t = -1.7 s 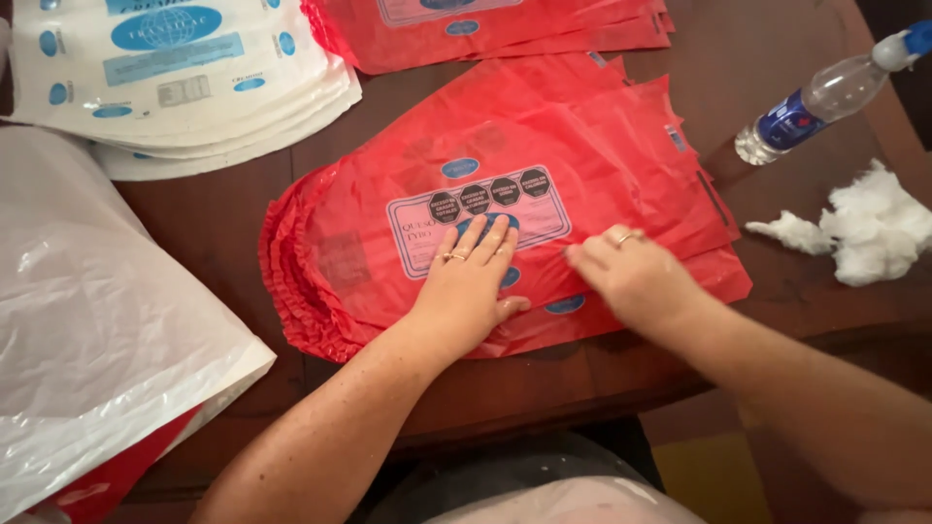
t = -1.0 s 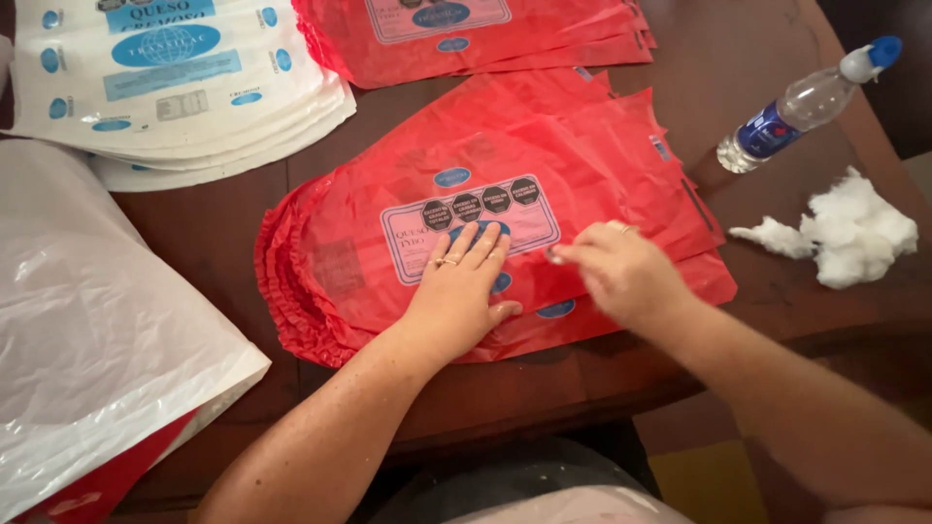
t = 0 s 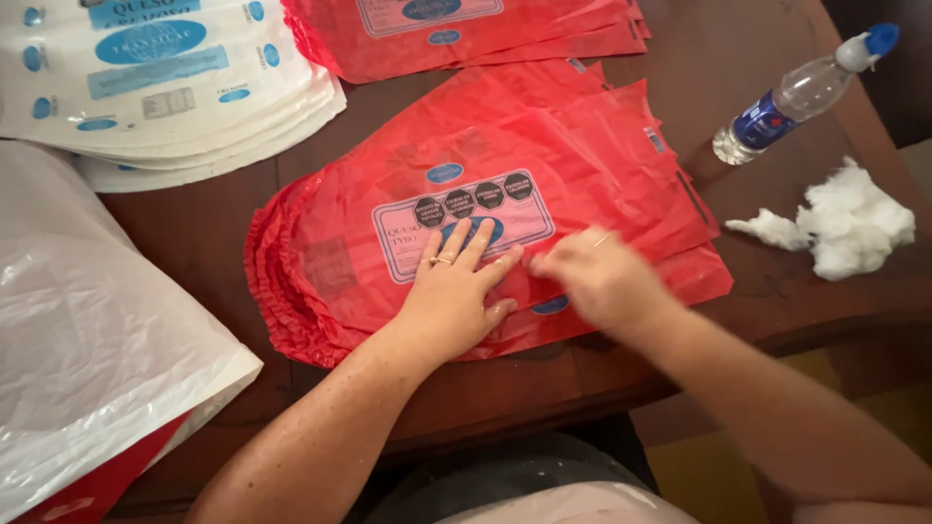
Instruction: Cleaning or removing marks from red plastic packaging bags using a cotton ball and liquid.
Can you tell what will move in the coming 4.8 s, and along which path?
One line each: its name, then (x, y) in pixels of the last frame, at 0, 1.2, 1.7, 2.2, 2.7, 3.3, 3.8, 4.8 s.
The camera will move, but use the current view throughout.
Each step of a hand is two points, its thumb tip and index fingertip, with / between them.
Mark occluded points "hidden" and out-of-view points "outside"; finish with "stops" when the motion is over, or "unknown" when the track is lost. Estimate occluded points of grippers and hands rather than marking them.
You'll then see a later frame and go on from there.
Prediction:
small cotton wad: hidden hidden hidden hidden (677, 222) (648, 267) (672, 259) (644, 257)
left hand: (514, 307)/(519, 251) (512, 305)/(509, 244) (513, 308)/(509, 244) (511, 307)/(509, 245) (503, 292)/(501, 236) (512, 314)/(511, 290) (524, 276)/(522, 276) (524, 270)/(526, 256)
right hand: (556, 270)/(535, 262) (635, 247)/(616, 232) (618, 249)/(595, 230) (552, 275)/(532, 263) (690, 234)/(680, 216) (649, 263)/(644, 251) (674, 252)/(671, 242) (650, 258)/(643, 249)

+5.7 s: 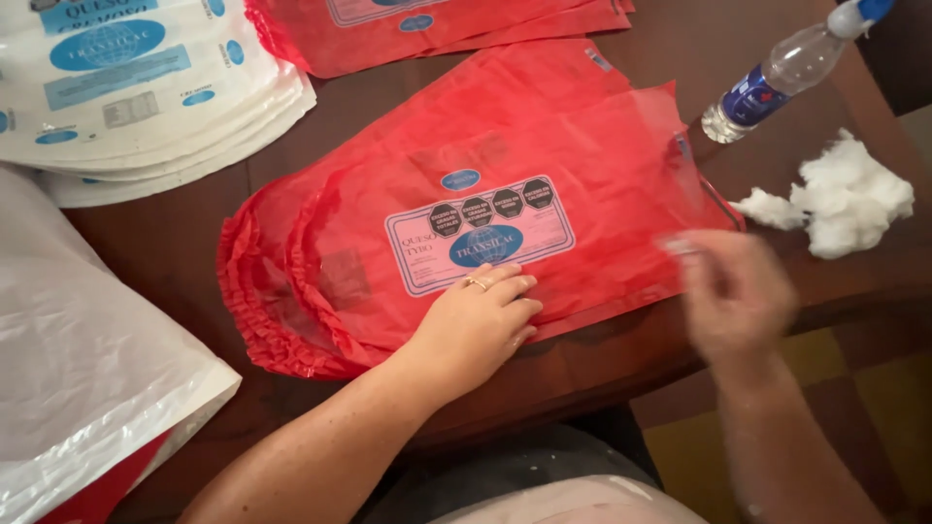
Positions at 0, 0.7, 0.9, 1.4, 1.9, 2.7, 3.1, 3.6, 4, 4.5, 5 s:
small cotton wad: (676, 246) (610, 253) (537, 267) (596, 257) (661, 246) (782, 93) outside outside (601, 18) (537, 180) (592, 155)
red plastic cheese bag: (502, 227) (506, 228) (506, 228) (506, 228) (506, 228) (571, 201) outside outside outside outside outside
left hand: (531, 329)/(536, 311) (522, 338)/(535, 308) (521, 339)/(536, 309) (524, 336)/(535, 307) (517, 327)/(520, 305) (430, 307)/(428, 308) outside (341, 29)/(354, 0) (372, 66)/(354, 28) (537, 199)/(526, 180) (556, 313)/(553, 245)
right hand: (700, 245)/(680, 242) (636, 266)/(616, 254) (560, 285)/(539, 273) (586, 279)/(570, 264) (680, 254)/(665, 249) (824, 91)/(808, 82) unknown

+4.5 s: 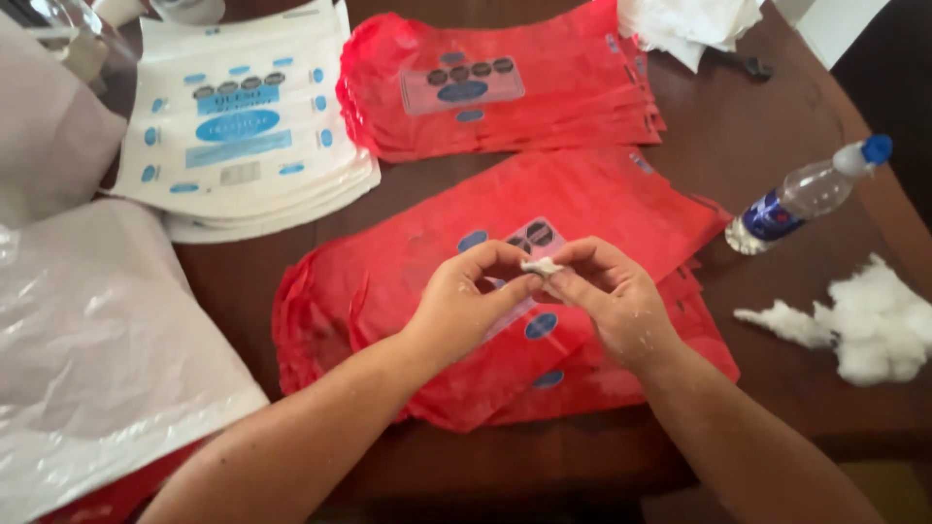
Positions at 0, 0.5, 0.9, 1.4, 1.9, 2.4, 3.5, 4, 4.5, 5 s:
small cotton wad: (542, 266) (598, 250) (562, 298) (584, 275) (586, 284) (573, 288) (590, 286) (609, 264) (572, 293) (570, 294)
left hand: (540, 283)/(533, 265) (554, 391)/(559, 326) (558, 395)/(563, 326) stops
right hand: (549, 277)/(548, 254) (597, 254)/(597, 238) (577, 308)/(563, 299) (604, 280)/(591, 276) (601, 290)/(593, 286) (589, 296)/(579, 288) (604, 295)/(591, 290) (619, 280)/(608, 272) (594, 301)/(580, 292) (589, 304)/(575, 296)

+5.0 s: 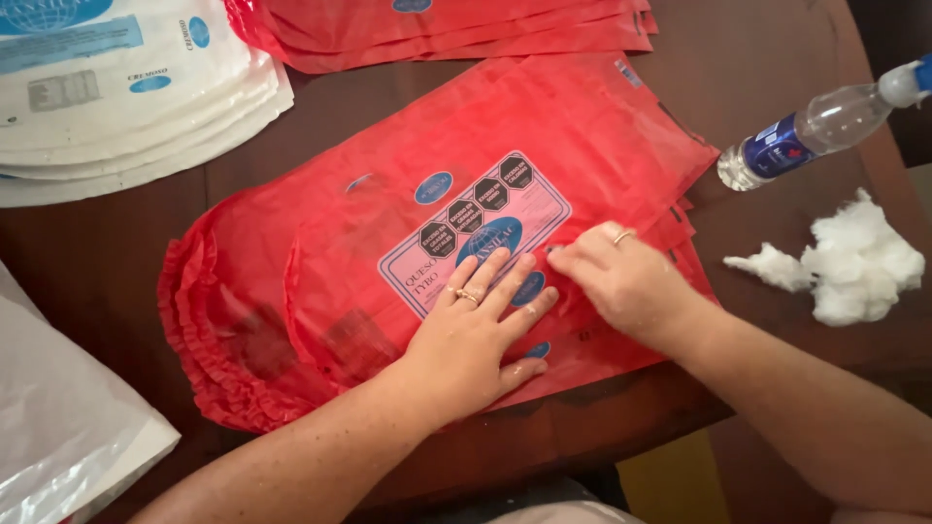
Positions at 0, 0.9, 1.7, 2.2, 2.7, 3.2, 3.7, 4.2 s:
small cotton wad: (553, 252) (620, 214) (542, 292) (547, 295) (544, 280) (543, 280) (554, 301) (543, 278)
left hand: (541, 369)/(553, 294) (539, 367)/(552, 295) (537, 294)/(532, 279) (530, 294)/(528, 282) (551, 313)/(535, 268) (550, 311)/(536, 272) (551, 308)/(551, 274) (544, 304)/(544, 271)
right hand: (577, 264)/(558, 253) (624, 204)/(619, 186) (555, 292)/(557, 260) (565, 288)/(572, 253) (559, 279)/(560, 254) (557, 276)/(556, 257) (553, 287)/(549, 263) (546, 289)/(555, 265)

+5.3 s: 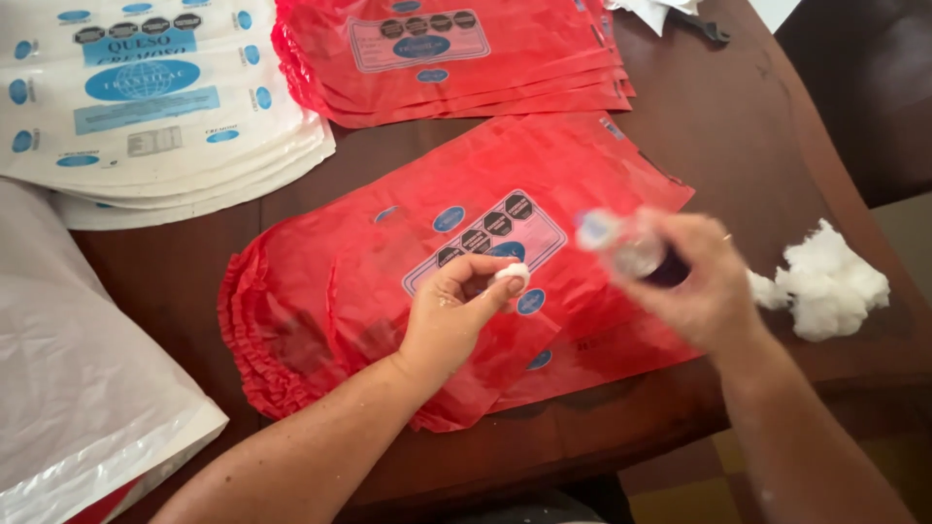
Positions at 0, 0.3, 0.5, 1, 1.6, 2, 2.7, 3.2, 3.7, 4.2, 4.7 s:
small cotton wad: (513, 274) (511, 280) (511, 283) (510, 282) (516, 275) (518, 275) (544, 304) (573, 261) (579, 238) (575, 253) (651, 236)
clear bottle with blue cap: (638, 253) (598, 275) (599, 272) (587, 262) (628, 253) (794, 166) (781, 166) stops
left hand: (516, 283)/(515, 268) (524, 286)/(514, 269) (522, 289)/(510, 282) (519, 287)/(503, 284) (522, 282)/(515, 259) (518, 285)/(513, 271) (540, 310)/(533, 289) (543, 373)/(547, 314) (542, 375)/(548, 315) (541, 375)/(548, 316) (528, 339)/(523, 327)
right hand: (617, 269)/(648, 225) (591, 296)/(600, 241) (600, 285)/(603, 232) (604, 269)/(592, 222) (606, 302)/(628, 240) (759, 172)/(808, 158) (604, 266)/(623, 221) (576, 273)/(571, 257) (599, 255)/(579, 244) (597, 265)/(576, 255) (664, 236)/(659, 226)

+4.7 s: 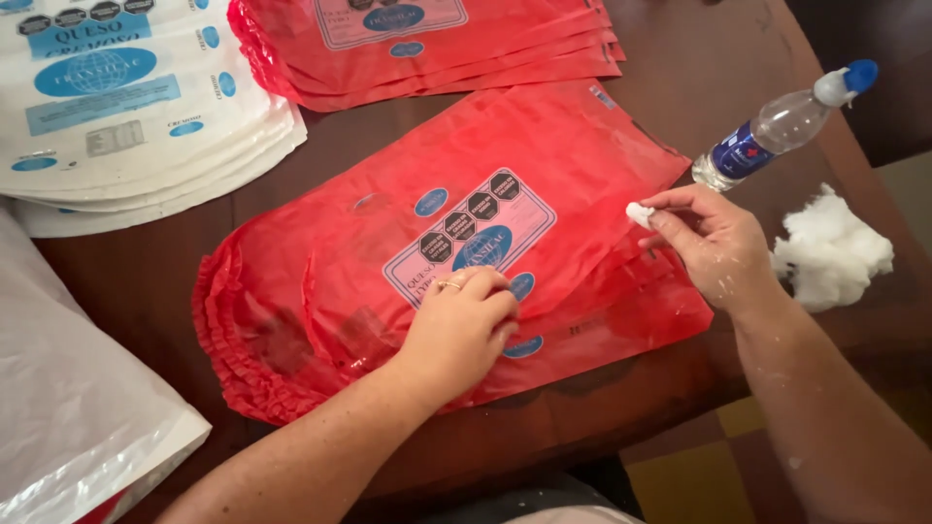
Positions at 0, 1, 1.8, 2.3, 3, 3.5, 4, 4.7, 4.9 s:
small cotton wad: (639, 215) (601, 0) outside (589, 17) (493, 274) (513, 249) (488, 268) (549, 224) hidden
red plastic cheese bag: (491, 230) (483, 163) outside (444, 17) (436, 40) stops
left hand: (515, 329)/(509, 316) (442, 333)/(409, 280) (338, 54)/(335, 51) (353, 108)/(344, 80) (482, 383)/(482, 311) stops
right hand: (653, 215)/(648, 204) outside outside (602, 24)/(599, 9) (499, 281)/(491, 269) (530, 259)/(521, 253) (511, 274)/(490, 266) (559, 242)/(545, 236) (519, 284)/(490, 272)

